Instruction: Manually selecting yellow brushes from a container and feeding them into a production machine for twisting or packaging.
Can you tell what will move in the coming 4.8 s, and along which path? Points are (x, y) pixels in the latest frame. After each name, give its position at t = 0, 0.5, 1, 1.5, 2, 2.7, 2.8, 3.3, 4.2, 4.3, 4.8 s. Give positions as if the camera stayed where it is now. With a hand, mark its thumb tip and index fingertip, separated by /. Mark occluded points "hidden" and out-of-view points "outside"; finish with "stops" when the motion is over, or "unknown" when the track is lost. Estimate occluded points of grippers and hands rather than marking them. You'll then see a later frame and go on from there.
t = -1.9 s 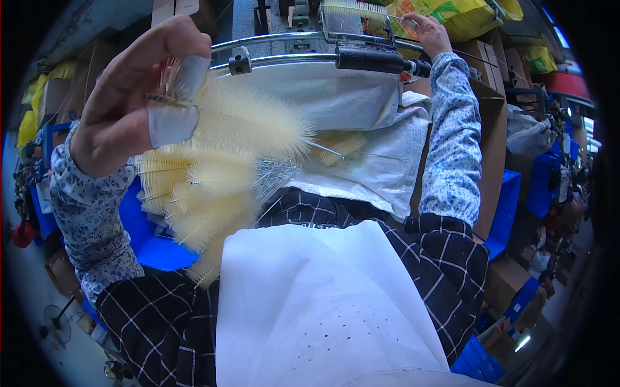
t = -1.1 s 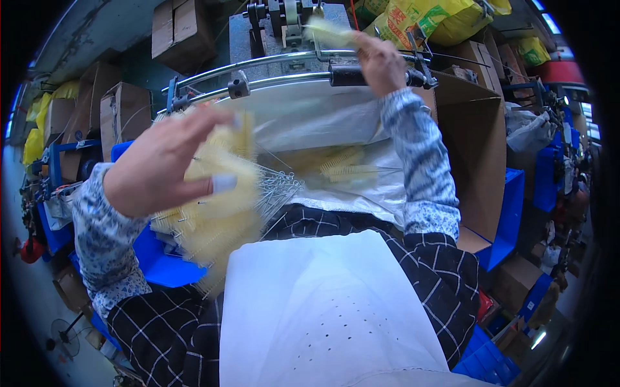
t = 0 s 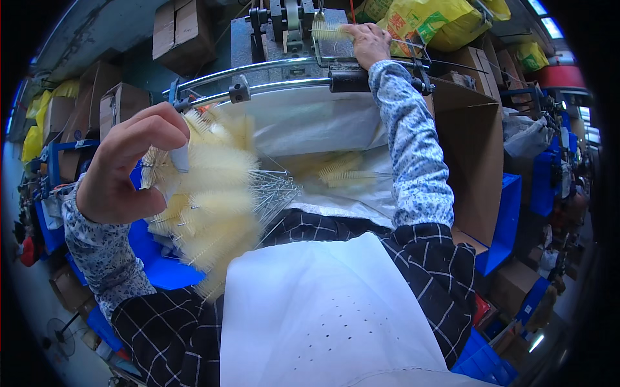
yellow bottle brush: (336, 32) (340, 31) (283, 33) (318, 34) (359, 32) (347, 180) stops
yellow bottle brush: (211, 168) (206, 163) (207, 168) (204, 164) (239, 161) (332, 43) (345, 41) (337, 36) (337, 30) (338, 30) (280, 32)
yellow bottle brush: hidden hidden hidden hidden hidden hidden hidden (213, 205) (189, 213) (187, 209) (195, 206)
sliding metal carriage with black grip: (359, 80) (356, 81) (296, 84) (331, 82) (360, 82) (360, 82) (360, 82) (360, 82) (360, 82) (354, 81) (291, 84)
left hand: (168, 192)/(191, 145) (153, 194)/(176, 147) (161, 198)/(184, 145) (158, 186)/(178, 128) (181, 158)/(209, 118) (216, 207)/(232, 153) (212, 224)/(233, 187) (191, 232)/(201, 208) (155, 281)/(150, 201) (154, 278)/(146, 192) (156, 280)/(157, 191)
right hand: (357, 37)/(345, 27) (370, 46)/(375, 32) (321, 44)/(324, 34) (350, 46)/(354, 34) (409, 44)/(403, 36) (352, 63)/(343, 53) (364, 50)/(356, 40) (356, 46)/(351, 36) (370, 49)/(380, 29) (367, 46)/(374, 32) (313, 43)/(318, 30)

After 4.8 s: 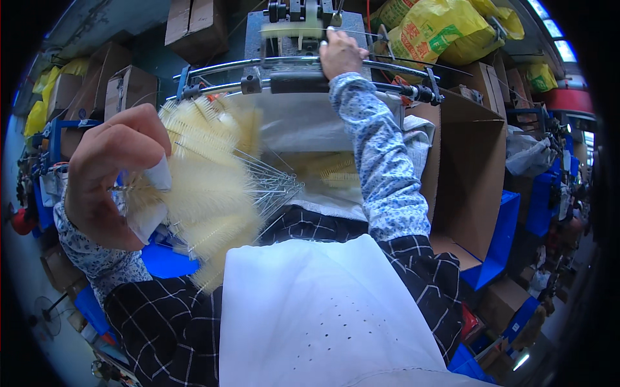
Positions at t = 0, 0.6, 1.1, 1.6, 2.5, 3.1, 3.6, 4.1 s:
yellow bottle brush: (294, 30) (356, 34) (371, 93) (326, 169) stops
yellow bottle brush: (199, 189) (200, 162) (249, 145) (337, 48) (348, 33) (333, 31) (294, 32) (358, 32)
yellow bottle brush: hidden hidden hidden hidden (168, 165) (160, 151) (181, 148) (201, 132)
sliding metal carriage with black grip: (299, 82) (368, 86) (367, 87) (367, 87) (367, 87) (341, 83) (299, 83) (371, 84)
left hand: (153, 258)/(164, 170) (135, 177)/(155, 123) (192, 145)/(220, 85) (201, 158)/(211, 121) (122, 174)/(114, 117) (118, 165)/(115, 103) (137, 158)/(135, 93) (123, 142)/(137, 78)
right hand: (325, 44)/(331, 32) (388, 47)/(390, 37) (424, 94)/(415, 77) (350, 66)/(341, 54) (363, 39)/(353, 24) (360, 49)/(365, 36) (330, 47)/(334, 34) (400, 40)/(401, 32)

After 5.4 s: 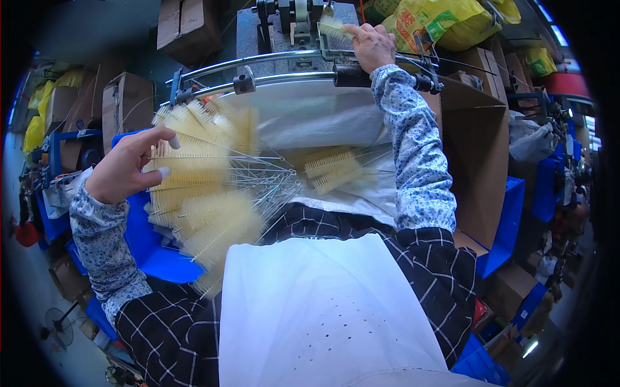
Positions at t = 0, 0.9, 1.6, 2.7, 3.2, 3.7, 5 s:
yellow bottle brush: (338, 30) (346, 24) (277, 25) (339, 129) (334, 177) stops
yellow bottle brush: (192, 158) (170, 155) (183, 148) (259, 122) (342, 32) (335, 29) (277, 26)
sliding metal carriage with black grip: (364, 76) (362, 76) (287, 77) (360, 77) (360, 77) (360, 77) (286, 77)
left hand: (162, 172)/(170, 145) (107, 182)/(112, 126) (149, 175)/(139, 116) (212, 134)/(229, 70) (174, 192)/(171, 156) (165, 195)/(171, 166) (150, 182)/(162, 145)
right hand: (356, 37)/(347, 27) (377, 41)/(384, 26) (312, 37)/(317, 26) (394, 91)/(377, 73) (359, 39)/(353, 30) (351, 37)/(345, 27) (312, 38)/(318, 25)

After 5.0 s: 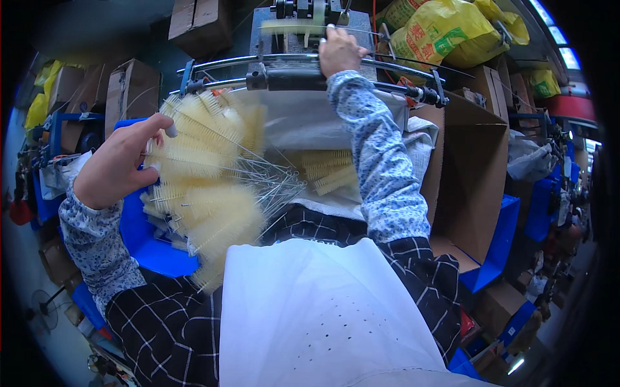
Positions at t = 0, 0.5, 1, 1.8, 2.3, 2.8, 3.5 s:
yellow bottle brush: (293, 27) (356, 32) (384, 76) (343, 166) stops
yellow bottle brush: (192, 161) (177, 159) (243, 132) (350, 37) (348, 31) (352, 32) (311, 29)
yellow bottle brush: hidden hidden hidden (206, 129) (206, 129) (192, 128) (163, 119)
sliding metal carriage with black grip: (296, 78) (368, 84) (371, 85) (371, 85) (371, 85) (361, 84) (320, 81)
left hand: (154, 167)/(171, 130) (119, 177)/(132, 120) (179, 131)/(203, 73) (177, 133)/(181, 104) (166, 147)/(180, 118) (142, 132)/(168, 103) (116, 135)/(136, 90)
right hand: (326, 43)/(333, 31) (386, 48)/(389, 39) (436, 87)/(428, 74) (369, 46)/(363, 37) (368, 37)/(355, 25) (382, 51)/(389, 38) (344, 47)/(350, 34)

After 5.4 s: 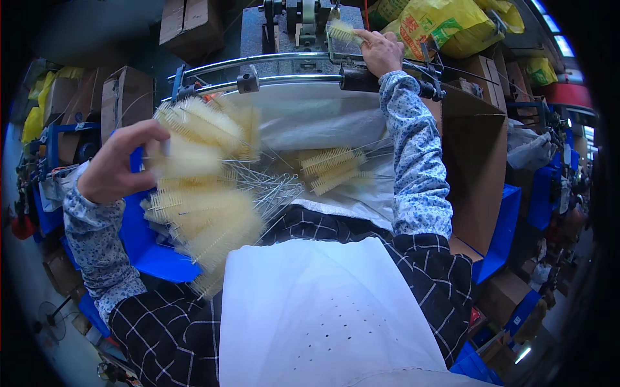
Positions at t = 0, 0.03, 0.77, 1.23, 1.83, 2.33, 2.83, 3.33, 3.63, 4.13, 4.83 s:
yellow bottle brush: (345, 32) (345, 32) (341, 27) (281, 25) (361, 29) (343, 133) (332, 159) stops
yellow bottle brush: (186, 159) (180, 157) (182, 139) (194, 138) (204, 112) (271, 111) (349, 35) (343, 32) (347, 27) (347, 26) (285, 25)
yellow bottle brush: hidden hidden hidden hidden hidden hidden (204, 126) (198, 120) (200, 123) (191, 125) (204, 118)
sliding metal carriage with black grip: (369, 80) (369, 80) (355, 79) (289, 78) (377, 80) (370, 80) (370, 80) (370, 80) (370, 80) (361, 78) (293, 78)
left hand: (155, 175)/(168, 144) (147, 176)/(160, 138) (133, 161)/(146, 102) (145, 161)/(154, 103) (143, 134)/(154, 76) (220, 123)/(244, 68) (188, 128)/(204, 95) (154, 134)/(169, 91) (146, 138)/(165, 88) (146, 139)/(161, 87) (156, 136)/(179, 83)
right hand: (364, 41)/(356, 31) (364, 40)/(356, 30) (374, 43)/(380, 30) (317, 39)/(323, 28) (401, 37)/(402, 30) (397, 94)/(381, 71) (370, 47)/(362, 36) (363, 43)/(357, 33) (365, 34)/(350, 23) (379, 44)/(386, 31) (324, 39)/(329, 27)

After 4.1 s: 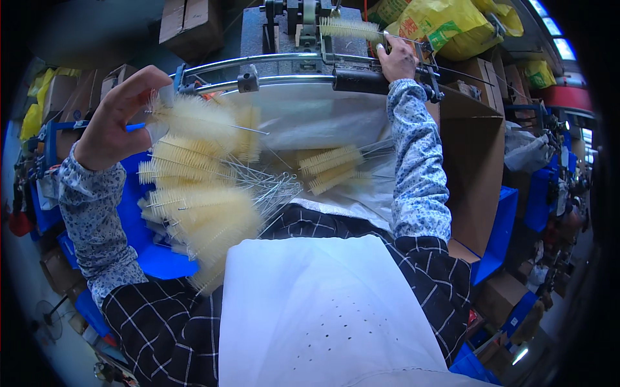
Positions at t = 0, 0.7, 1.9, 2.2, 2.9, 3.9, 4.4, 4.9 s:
yellow bottle brush: (351, 29) (291, 26) (324, 116) (334, 150) stops
yellow bottle brush: (197, 119) (211, 112) (273, 112) (354, 40) (345, 34) (313, 26) (323, 26) (367, 32)
yellow bottle brush: hidden hidden hidden (188, 140) (181, 137) (180, 130) (184, 125) (208, 117)
sliding metal carriage with black grip: (363, 80) (296, 79) (371, 83) (371, 83) (371, 83) (323, 77) (333, 79) (378, 83)
left hand: (150, 132)/(169, 80) (161, 129)/(188, 76) (257, 121)/(272, 80) (167, 145)/(166, 120) (147, 143)/(155, 106) (138, 142)/(147, 92) (133, 136)/(146, 92) (155, 125)/(173, 70)
right hand: (381, 47)/(388, 35) (328, 41)/(333, 30) (303, 126)/(283, 108) (373, 49)/(367, 39) (364, 46)/(356, 35) (346, 42)/(352, 30) (353, 44)/(358, 33) (414, 44)/(412, 40)

